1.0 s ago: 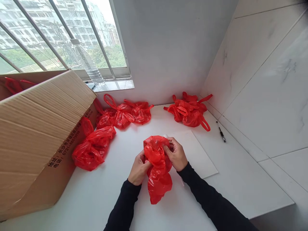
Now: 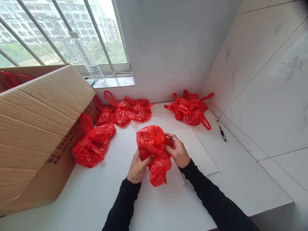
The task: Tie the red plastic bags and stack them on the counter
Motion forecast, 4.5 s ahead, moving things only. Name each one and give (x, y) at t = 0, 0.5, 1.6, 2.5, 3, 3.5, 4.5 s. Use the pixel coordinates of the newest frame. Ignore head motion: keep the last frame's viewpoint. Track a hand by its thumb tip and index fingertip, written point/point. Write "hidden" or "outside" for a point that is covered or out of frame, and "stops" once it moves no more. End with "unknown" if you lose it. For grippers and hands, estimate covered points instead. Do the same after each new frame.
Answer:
red plastic bag: (154, 153) (152, 146) (146, 150) (152, 147) (149, 157) (147, 165) (144, 168)
left hand: (155, 154)/(152, 146) (154, 155)/(148, 139) (145, 148)/(145, 140) (152, 153)/(145, 136) (136, 152)/(138, 143) (147, 170)/(144, 153) (117, 170)/(125, 158)
right hand: (164, 143)/(163, 134) (161, 144)/(161, 134) (152, 161)/(150, 154) (160, 148)/(156, 143) (157, 163)/(149, 153) (154, 169)/(150, 157) (161, 155)/(160, 158)

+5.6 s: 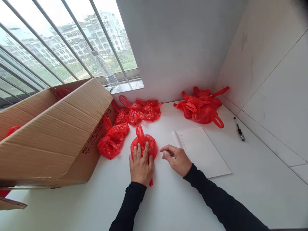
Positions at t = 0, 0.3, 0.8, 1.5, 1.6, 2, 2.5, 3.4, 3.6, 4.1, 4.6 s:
red plastic bag: (143, 147) (135, 136) (130, 132) (130, 138) stops
red plastic bag: (194, 107) (194, 107) (194, 107) (194, 107) (188, 104) (178, 107) (163, 146) (172, 154) (172, 153) (171, 155) (170, 152)
left hand: (151, 156)/(148, 143) (139, 141)/(134, 131) (139, 133)/(136, 126) (149, 139)/(148, 131) (148, 139)/(147, 131) (150, 138)/(151, 133) (151, 141)/(154, 141) (164, 148)/(168, 140) (166, 150)/(166, 138) (161, 146)/(164, 139) (163, 147)/(165, 138)
right hand: (164, 152)/(160, 153) (163, 151)/(160, 151) (164, 146)/(161, 148) (178, 123)/(177, 118) (179, 116)/(180, 107) (178, 103)/(175, 101) (177, 130)/(173, 128) (171, 137)/(173, 135) (174, 134)/(169, 131) (170, 138)/(171, 138) (170, 137)/(169, 138)

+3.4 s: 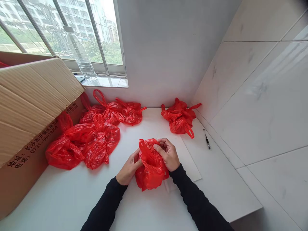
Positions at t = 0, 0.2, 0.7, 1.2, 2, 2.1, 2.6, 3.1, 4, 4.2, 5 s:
red plastic bag: (151, 165) (151, 164) (149, 167) (149, 163) (151, 156) (151, 156) (148, 157) (147, 154) (147, 149) (145, 148) (148, 148)
left hand: (147, 158)/(150, 149) (149, 161)/(149, 147) (143, 156)/(146, 148) (145, 157)/(148, 147) (149, 161)/(147, 143) (148, 158)/(147, 143) (140, 150)/(144, 149) (146, 159)/(144, 145) (147, 159)/(142, 140) (144, 153)/(140, 140) (145, 154)/(141, 142)
right hand: (155, 146)/(156, 144) (159, 143)/(154, 139) (154, 147)/(155, 147) (155, 147)/(153, 147) (156, 148)/(156, 138) (158, 146)/(157, 137) (152, 152)/(151, 144) (150, 154)/(152, 141) (153, 151)/(156, 136) (148, 157)/(153, 137) (154, 149)/(155, 140)

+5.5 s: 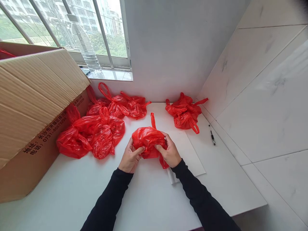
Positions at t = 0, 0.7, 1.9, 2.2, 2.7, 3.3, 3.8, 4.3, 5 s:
red plastic bag: (149, 142) (149, 141) (144, 153) (135, 154) (137, 139) (131, 125) (127, 133) stops
red plastic bag: (183, 101) (183, 101) (183, 101) (183, 101) (183, 101) (183, 101) (183, 101) (179, 100) (164, 116)
left hand: (146, 145)/(142, 133) (142, 147)/(140, 135) (129, 140)/(134, 137) (116, 138)/(122, 135) (143, 144)/(143, 130) (143, 127)/(140, 123) (144, 140)/(142, 135) (146, 140)/(145, 132) (145, 142)/(148, 135)
right hand: (156, 145)/(157, 134) (157, 151)/(157, 132) (156, 147)/(154, 147) (147, 159)/(145, 159) (148, 152)/(143, 151) (158, 141)/(153, 139) (170, 124)/(167, 122) (182, 96)/(184, 97) (170, 122)/(168, 117)

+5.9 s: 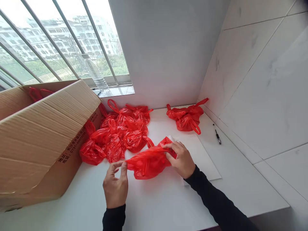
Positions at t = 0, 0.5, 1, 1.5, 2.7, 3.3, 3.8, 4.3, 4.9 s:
red plastic bag: (149, 162) (151, 170) (148, 176) (145, 185) (142, 193) (150, 191) (152, 186) (148, 194) (153, 198)
left hand: (127, 163)/(125, 165) (127, 168)/(127, 164) (118, 182)/(121, 171) (114, 198)/(108, 192) (106, 227)/outside (115, 214)/(122, 202) (133, 210)/(126, 181) (117, 204)/(100, 176) (115, 196)/(109, 178)
right hand: (168, 153)/(164, 150) (172, 158)/(174, 161) (172, 173)/(176, 176) (168, 164)/(165, 167) unknown

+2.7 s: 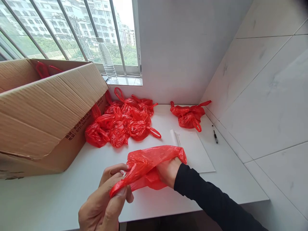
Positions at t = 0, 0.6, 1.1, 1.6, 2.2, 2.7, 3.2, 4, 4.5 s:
red plastic bag: (153, 166) (153, 171) (156, 166) (157, 167) (160, 173) (171, 178) (155, 180) (162, 180) (151, 180)
left hand: (125, 184)/(130, 195) (130, 178)/(137, 169) (145, 177)/(139, 154) (134, 167)/(120, 144) (132, 163)/(122, 151) (170, 174)/(168, 163) (153, 151)/(155, 164) (148, 169)/(157, 149) unknown

